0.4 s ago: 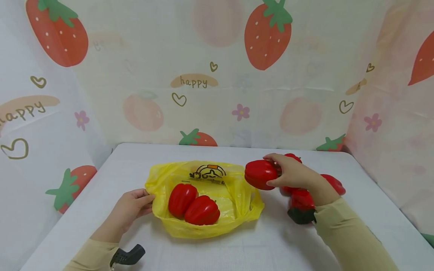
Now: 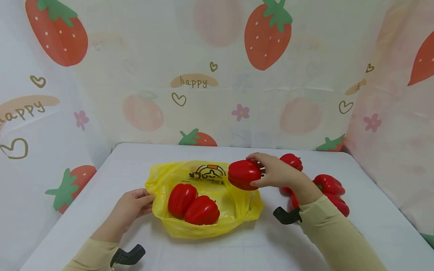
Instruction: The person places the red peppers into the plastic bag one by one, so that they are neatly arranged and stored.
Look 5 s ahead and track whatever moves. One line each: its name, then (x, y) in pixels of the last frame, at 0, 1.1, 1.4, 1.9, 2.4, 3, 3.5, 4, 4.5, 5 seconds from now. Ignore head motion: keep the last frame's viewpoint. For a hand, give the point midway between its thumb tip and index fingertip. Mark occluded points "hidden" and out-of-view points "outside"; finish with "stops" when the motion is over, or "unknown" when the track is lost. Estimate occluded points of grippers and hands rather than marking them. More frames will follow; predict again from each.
red bell pepper: (245, 175) (208, 178) (203, 175) (196, 175) (189, 175) (184, 176) (184, 178) (182, 182) stops
right hand: (243, 170) (208, 173) (203, 170) (198, 170) (192, 170) (189, 171) (191, 172) (189, 176) (191, 179) (192, 181)

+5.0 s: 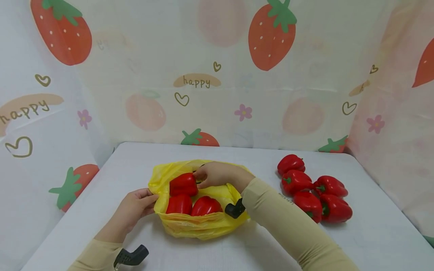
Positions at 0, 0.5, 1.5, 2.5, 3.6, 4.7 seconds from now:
red bell pepper: (308, 205) (308, 205) (308, 205) (308, 205) (309, 209) (305, 215)
right hand: (195, 180) (198, 176) (240, 164) (297, 182) (302, 195) (298, 203)

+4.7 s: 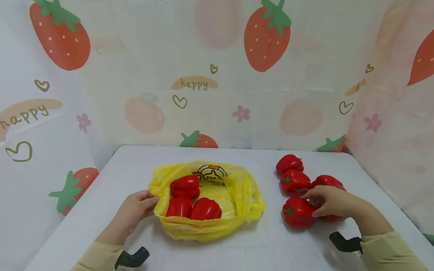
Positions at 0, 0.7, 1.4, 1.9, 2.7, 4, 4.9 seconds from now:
red bell pepper: (299, 212) (296, 213) (294, 213) (292, 212) (282, 192) (233, 180) (216, 183)
right hand: (297, 202) (291, 202) (287, 203) (286, 200) (278, 184) (232, 172) (215, 175)

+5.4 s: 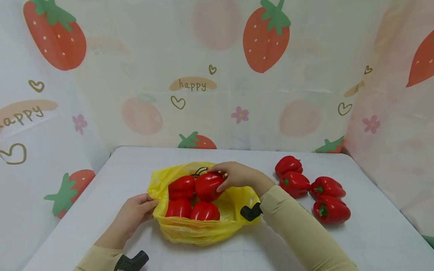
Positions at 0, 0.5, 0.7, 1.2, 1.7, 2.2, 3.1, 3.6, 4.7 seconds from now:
red bell pepper: (210, 186) (209, 188) (209, 188) (207, 190) (203, 194) (206, 194) stops
right hand: (210, 179) (210, 180) (211, 181) (208, 184) (205, 187) (207, 185) (216, 177) (235, 171) (289, 173)

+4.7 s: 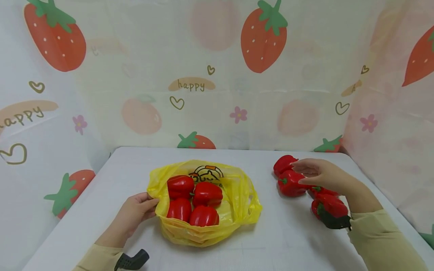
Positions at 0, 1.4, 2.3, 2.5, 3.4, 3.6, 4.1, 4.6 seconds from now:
red bell pepper: (329, 208) (329, 208) (328, 209) (328, 209) (298, 191) (288, 187) (265, 188) (243, 197)
right hand: (287, 172) (321, 200) (320, 204) (319, 204) (291, 187) (282, 184) (260, 185) (239, 193)

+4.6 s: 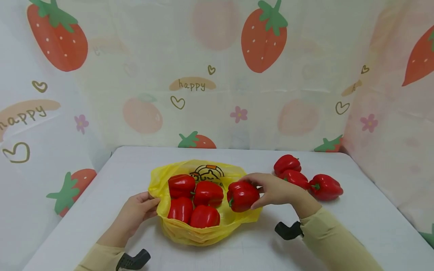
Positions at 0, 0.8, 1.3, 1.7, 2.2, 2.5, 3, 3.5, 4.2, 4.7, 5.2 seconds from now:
red bell pepper: (243, 196) (233, 202) (230, 205) (226, 208) stops
right hand: (239, 191) (230, 197) (228, 200) (225, 200) (223, 199) (223, 199) (226, 192) (232, 184) (259, 174) (287, 170) (312, 171)

